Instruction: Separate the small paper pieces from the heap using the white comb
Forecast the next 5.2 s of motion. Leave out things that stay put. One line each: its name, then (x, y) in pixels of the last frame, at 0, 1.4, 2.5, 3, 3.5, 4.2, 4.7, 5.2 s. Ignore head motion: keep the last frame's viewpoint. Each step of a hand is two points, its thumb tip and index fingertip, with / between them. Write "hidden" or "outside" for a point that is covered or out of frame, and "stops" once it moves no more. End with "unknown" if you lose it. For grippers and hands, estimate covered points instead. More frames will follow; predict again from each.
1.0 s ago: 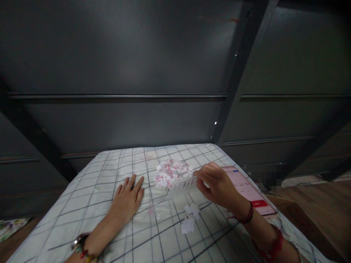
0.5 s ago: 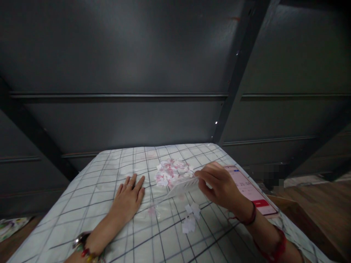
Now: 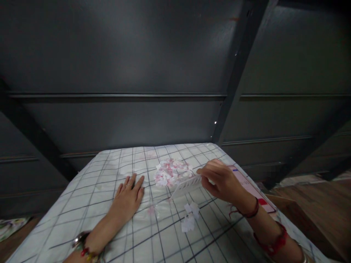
right hand: (205, 174)/(200, 177) (203, 174)/(196, 173) (200, 175)/(193, 174) (201, 176)/(195, 175) (201, 176)/(194, 176) (200, 179)/(193, 179) (199, 181)/(192, 180) (201, 186)/(193, 187)

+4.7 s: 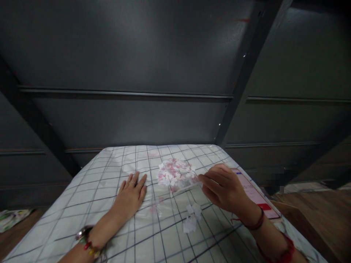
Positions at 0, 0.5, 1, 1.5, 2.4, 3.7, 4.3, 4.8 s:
white comb: (187, 188) (189, 191) (192, 194) (188, 187) (185, 190) (197, 175) (205, 172) (206, 174)
right hand: (204, 182)/(197, 181) (207, 187)/(199, 187) (212, 183)/(204, 186) (206, 177)/(201, 180) (203, 178)/(199, 181) (216, 170)/(210, 171) (220, 165)/(217, 169) (220, 166)/(219, 171)

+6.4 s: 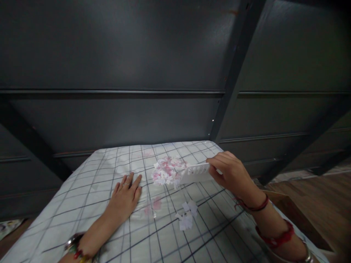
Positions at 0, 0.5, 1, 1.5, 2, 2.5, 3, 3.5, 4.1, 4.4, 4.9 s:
white comb: (197, 172) (195, 174) (196, 179) (197, 176) (189, 182) (186, 183) (183, 186) (181, 185) (188, 176) (190, 175) (196, 177)
right hand: (210, 165)/(207, 169) (211, 166)/(207, 170) (213, 167)/(210, 172) (214, 166)/(211, 171) (207, 171)/(203, 175) (203, 173)/(199, 177) (199, 177)/(192, 179) (196, 178)/(191, 179) (206, 171)/(200, 173) (207, 168)/(203, 172) (211, 166)/(207, 170)

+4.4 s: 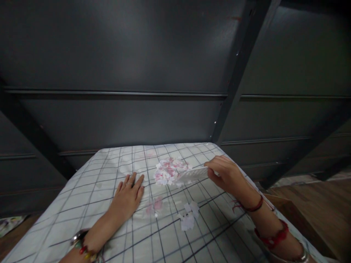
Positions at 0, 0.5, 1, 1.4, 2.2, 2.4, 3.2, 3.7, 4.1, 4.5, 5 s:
white comb: (193, 175) (198, 177) (207, 177) (209, 177) (205, 172) (202, 177) (197, 175) (198, 180) (199, 181) (197, 178) (197, 186)
right hand: (209, 169)/(205, 173) (214, 167)/(210, 171) (223, 166)/(219, 172) (223, 165)/(221, 171) (221, 164)/(218, 169) (219, 167)/(216, 172) (213, 168)/(209, 173) (212, 170)/(209, 174) (212, 169)/(209, 174) (212, 170)/(207, 173) (213, 173)/(209, 177)

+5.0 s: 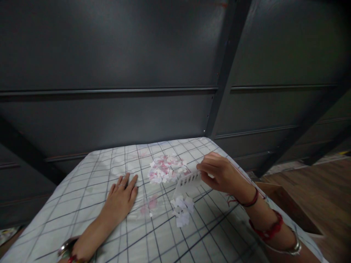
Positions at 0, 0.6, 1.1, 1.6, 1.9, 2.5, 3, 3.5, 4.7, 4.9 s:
white comb: (188, 183) (197, 157) (203, 164) (199, 171) (198, 170) (193, 174) (190, 174) (191, 175) (180, 185) (183, 178)
left hand: (134, 187)/(136, 177) (137, 186)/(139, 175) (148, 195)/(157, 187) (151, 200)/(162, 195) (150, 197)/(160, 192) (147, 194)/(156, 188) (147, 194)/(155, 189) (146, 194)/(155, 188) (143, 190)/(151, 187) (143, 191)/(151, 186)
right hand: (203, 169)/(199, 174) (212, 155)/(204, 152) (220, 157)/(212, 159) (214, 161)/(206, 165) (211, 163)/(204, 165) (208, 164)/(201, 168) (205, 165)/(200, 169) (207, 164)/(202, 167) (196, 173)/(188, 175) (201, 169)/(193, 169)

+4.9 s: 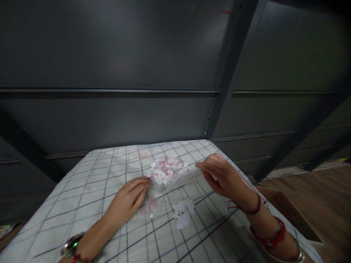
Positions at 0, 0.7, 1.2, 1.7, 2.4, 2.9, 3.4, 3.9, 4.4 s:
white comb: (185, 179) (208, 168) (211, 170) (206, 173) (193, 179) (196, 179) (188, 182) (182, 190) (186, 180)
left hand: (144, 190)/(152, 187) (153, 202)/(161, 188) (142, 182)/(145, 178) (140, 182)/(140, 176) (137, 186)/(137, 176) stops
right hand: (203, 171)/(195, 170) (221, 159)/(217, 162) (225, 159)/(223, 165) (219, 161)/(216, 166) (208, 168)/(204, 172) (210, 167)/(206, 172) (204, 170)/(200, 176) (198, 175)/(192, 180) (202, 169)/(198, 173)

